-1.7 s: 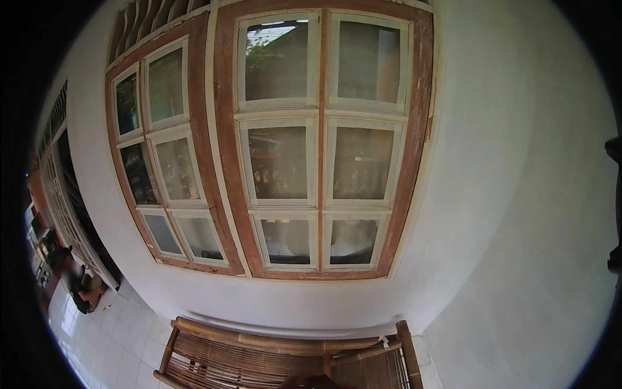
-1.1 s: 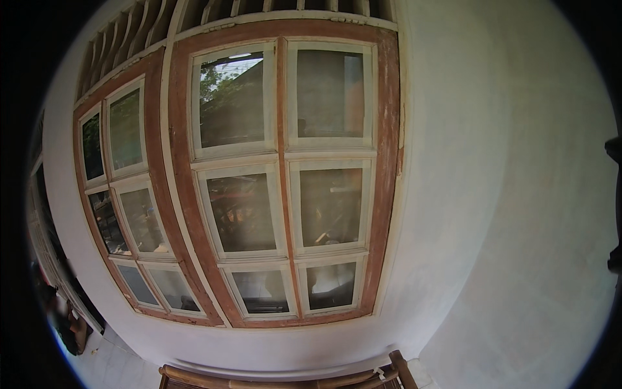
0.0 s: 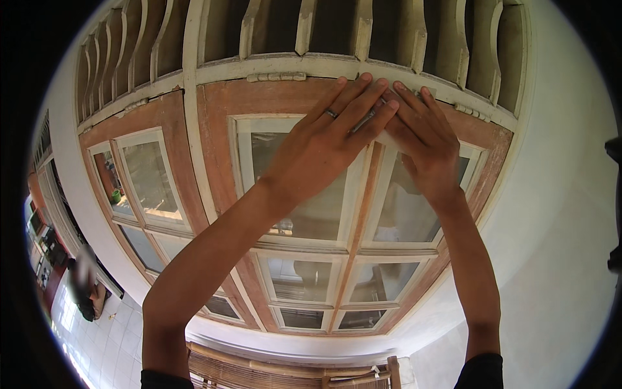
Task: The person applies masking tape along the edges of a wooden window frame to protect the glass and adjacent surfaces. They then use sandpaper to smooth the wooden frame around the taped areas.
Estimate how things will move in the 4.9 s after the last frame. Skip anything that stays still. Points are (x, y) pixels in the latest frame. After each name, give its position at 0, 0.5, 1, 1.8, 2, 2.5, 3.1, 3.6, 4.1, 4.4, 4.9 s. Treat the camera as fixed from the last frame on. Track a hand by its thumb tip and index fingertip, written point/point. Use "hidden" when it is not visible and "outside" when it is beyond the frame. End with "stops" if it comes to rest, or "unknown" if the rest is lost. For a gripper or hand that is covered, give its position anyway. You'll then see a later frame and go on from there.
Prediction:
sheet of sandpaper: (389, 115) (353, 102) (349, 100) (386, 96) (335, 93) (373, 101) (376, 95) (380, 100) (347, 98) (350, 95) (341, 96)
left hand: (352, 137)/(391, 109) (331, 124)/(344, 88) (326, 130)/(338, 89) (238, 87)/(257, 56) (239, 90)/(261, 59) (238, 93)/(265, 63) (238, 97)/(263, 64) (241, 93)/(264, 64) (235, 88)/(261, 61) (228, 90)/(256, 61) (226, 91)/(255, 60)
right hand: (396, 133)/(381, 116) (362, 132)/(347, 99) (357, 133)/(347, 106) (358, 110)/(363, 81) (324, 112)/(335, 84) (354, 109)/(360, 86) (351, 130)/(354, 97) (372, 128)/(369, 83) (314, 121)/(333, 84) (301, 102)/(338, 71) (312, 121)/(320, 79)

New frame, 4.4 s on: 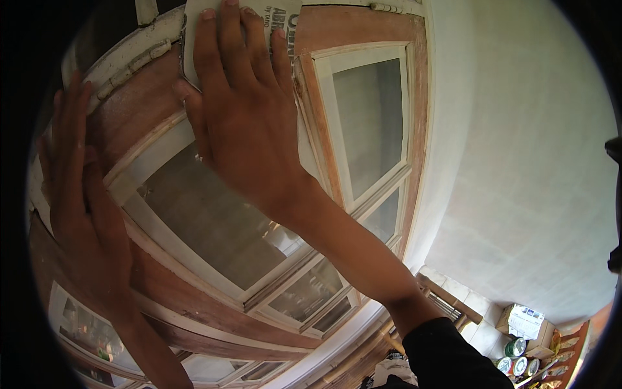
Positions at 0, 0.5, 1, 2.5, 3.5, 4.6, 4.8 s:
sheet of sandpaper: (241, 44) (228, 53) (242, 54) (332, 25) (315, 54) (301, 36) (304, 34)
left hand: (73, 161)/(88, 86) (72, 163)/(86, 86) (68, 159)/(86, 88) (86, 147)/(98, 85) (93, 149)/(101, 84) (73, 176)/(78, 103) (75, 169)/(81, 100)
right hand: (175, 99)/(211, 19) (203, 115)/(188, 46) (214, 112)/(206, 53) (282, 47)/(290, 10) (317, 71)/(291, 38) (336, 53)/(281, 54) (322, 51)/(265, 55)

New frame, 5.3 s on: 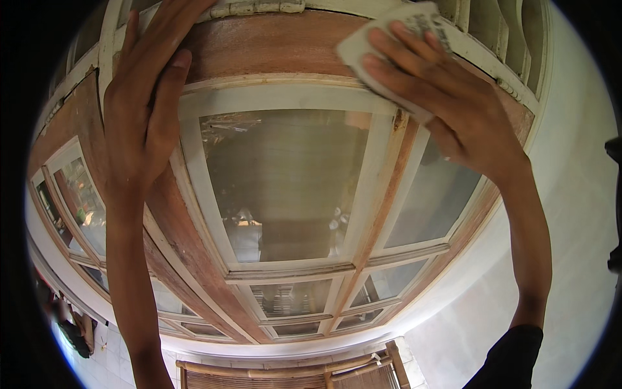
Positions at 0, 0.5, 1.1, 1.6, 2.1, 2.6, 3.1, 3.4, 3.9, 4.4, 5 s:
sheet of sandpaper: (397, 60) (371, 45) (368, 48) (397, 63) (449, 80) (451, 97) (447, 92) (366, 65) (290, 67) (252, 67) (295, 61)
left hand: (162, 57)/(207, 2) (166, 57)/outside (189, 57)/(222, 2) (189, 56)/(223, 1) (183, 60)/(219, 5) (318, 117)/(366, 62) (267, 142)/(305, 70) (170, 131)/(186, 67) (126, 107)/(151, 60) (224, 114)/(249, 51) (259, 113)/(282, 45)
right hand: (424, 98)/(369, 66) (435, 97)/(369, 65) (423, 97)/(365, 59) (431, 107)/(384, 67) (440, 113)/(421, 59) (439, 133)/(435, 81) (435, 129)/(435, 75) (352, 110)/(327, 38) (288, 122)/(256, 39) (270, 119)/(256, 55) (296, 111)/(290, 56)

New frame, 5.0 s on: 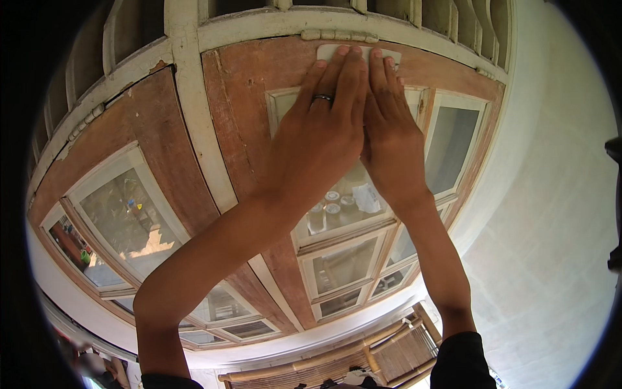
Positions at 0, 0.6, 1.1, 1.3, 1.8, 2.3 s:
sheet of sandpaper: (358, 72) (359, 80) (359, 68) (361, 65) (357, 64) (274, 64)
left hand: (332, 109)/(351, 61) (331, 116)/(363, 76) (335, 89)/(329, 78) (335, 78)/(334, 55) (318, 108)/(339, 69) (263, 134)/(257, 73)
right hand: (358, 107)/(354, 68) (372, 114)/(360, 80) (360, 88)/(367, 69) (355, 81)/(373, 49) (351, 100)/(354, 61) (276, 126)/(273, 73)

